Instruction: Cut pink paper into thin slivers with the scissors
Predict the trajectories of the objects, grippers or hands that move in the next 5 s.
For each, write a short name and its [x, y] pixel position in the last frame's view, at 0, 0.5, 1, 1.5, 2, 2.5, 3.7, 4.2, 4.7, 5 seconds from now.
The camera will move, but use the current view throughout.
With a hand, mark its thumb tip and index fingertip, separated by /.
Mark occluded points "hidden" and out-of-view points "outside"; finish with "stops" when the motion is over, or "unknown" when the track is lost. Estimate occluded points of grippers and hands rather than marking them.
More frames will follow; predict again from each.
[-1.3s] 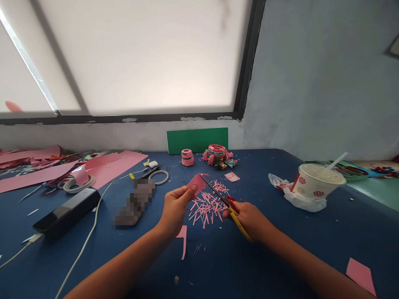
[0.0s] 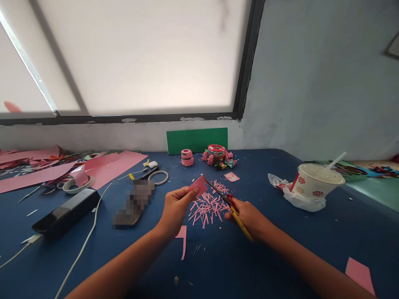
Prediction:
scissors with red and yellow handles: [228, 202] [230, 199] [234, 197] [234, 196] [233, 199] [231, 202] [232, 201] stops
small piece of pink paper: [198, 186] [200, 188] [202, 190] [203, 190] [203, 192] [202, 193] [204, 197] stops
left hand: [200, 189]/[202, 194] [201, 190]/[204, 195] [203, 192]/[206, 195] [204, 193]/[207, 195] [205, 193]/[207, 197] [204, 192]/[206, 197] [206, 197]/[210, 198] stops
right hand: [221, 212]/[229, 213] [223, 208]/[232, 210] [227, 204]/[236, 212] [229, 202]/[237, 212] [227, 204]/[238, 212] [223, 212]/[235, 213] [227, 212]/[241, 208] [228, 208]/[245, 207] [227, 206]/[246, 210] [229, 211]/[244, 207]

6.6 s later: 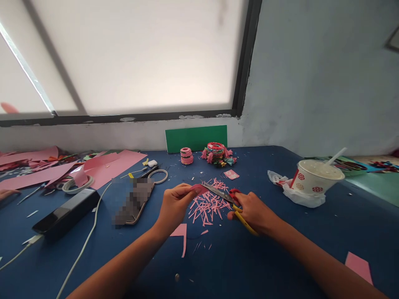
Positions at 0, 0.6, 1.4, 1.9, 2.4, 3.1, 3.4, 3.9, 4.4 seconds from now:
scissors with red and yellow handles: [229, 199] [233, 197] [227, 202] [227, 201] [228, 199] [227, 200] [230, 199] [229, 198] [237, 188]
small piece of pink paper: [198, 189] [199, 189] [197, 188] [197, 186] [198, 189] [199, 190] [197, 187] [200, 190] [190, 186]
left hand: [201, 189]/[205, 191] [200, 188]/[203, 190] [200, 187]/[204, 189] [197, 186]/[200, 186] [201, 187]/[203, 189] [201, 188]/[204, 189] [200, 185]/[201, 187] [202, 190]/[204, 190] [192, 184]/[192, 185]
right hand: [222, 211]/[236, 209] [225, 210]/[239, 207] [223, 208]/[237, 215] [221, 212]/[232, 213] [223, 205]/[231, 215] [223, 205]/[230, 216] [224, 210]/[235, 212] [225, 204]/[229, 214] [233, 196]/[244, 204]

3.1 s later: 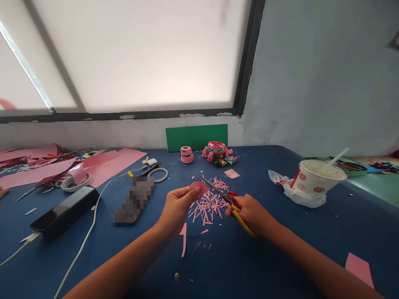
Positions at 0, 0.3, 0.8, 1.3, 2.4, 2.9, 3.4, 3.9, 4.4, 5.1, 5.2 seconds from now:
scissors with red and yellow handles: [228, 199] [230, 198] [229, 197] [237, 188] [224, 190] [227, 197] [227, 195] [225, 198] [228, 196] [228, 198] [227, 200]
small piece of pink paper: [199, 189] [197, 186] [200, 190] [190, 185] [195, 194] [194, 190] [193, 188] [196, 191] stops
left hand: [202, 187]/[204, 188] [200, 184]/[201, 186] [202, 189]/[204, 190] [192, 183]/[192, 184] [198, 195]/[201, 199] [195, 189]/[198, 191] [194, 188]/[198, 190] [197, 189]/[200, 192] stops
right hand: [223, 204]/[230, 215] [224, 209]/[235, 211] [225, 203]/[229, 214] [233, 195]/[244, 204] [216, 199]/[225, 200] [224, 204]/[229, 199] [225, 203]/[233, 202] [224, 203]/[234, 207] [225, 201]/[237, 208] [224, 205]/[233, 208] [221, 209]/[231, 206]

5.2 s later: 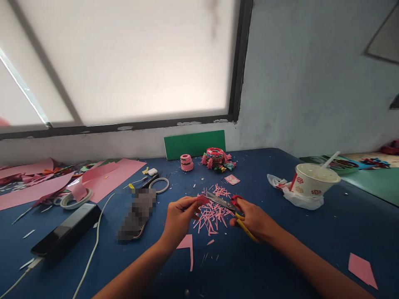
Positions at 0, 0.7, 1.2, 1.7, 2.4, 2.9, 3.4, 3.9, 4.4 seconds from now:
scissors with red and yellow handles: [231, 208] [229, 210] [228, 211] [227, 212] [227, 212] [228, 212] [228, 212] [230, 212] [239, 203]
small piece of pink paper: [202, 201] [201, 200] [198, 199] [195, 197] [196, 199] [197, 199] [198, 200] [199, 199] [200, 217]
left hand: [202, 200]/[207, 200] [202, 201]/[206, 199] [202, 199]/[204, 199] [198, 197]/[200, 196] [199, 199]/[202, 198] [200, 199]/[202, 198] [202, 203]/[203, 199] [202, 202]/[199, 199] [204, 214]/[204, 208]
right hand: [226, 217]/[235, 214] [225, 217]/[236, 218] [224, 219]/[236, 222] [223, 222]/[233, 219] [226, 219]/[233, 221] [224, 221]/[233, 221] [224, 223]/[235, 221] [226, 220]/[237, 220] [234, 208]/[239, 219]

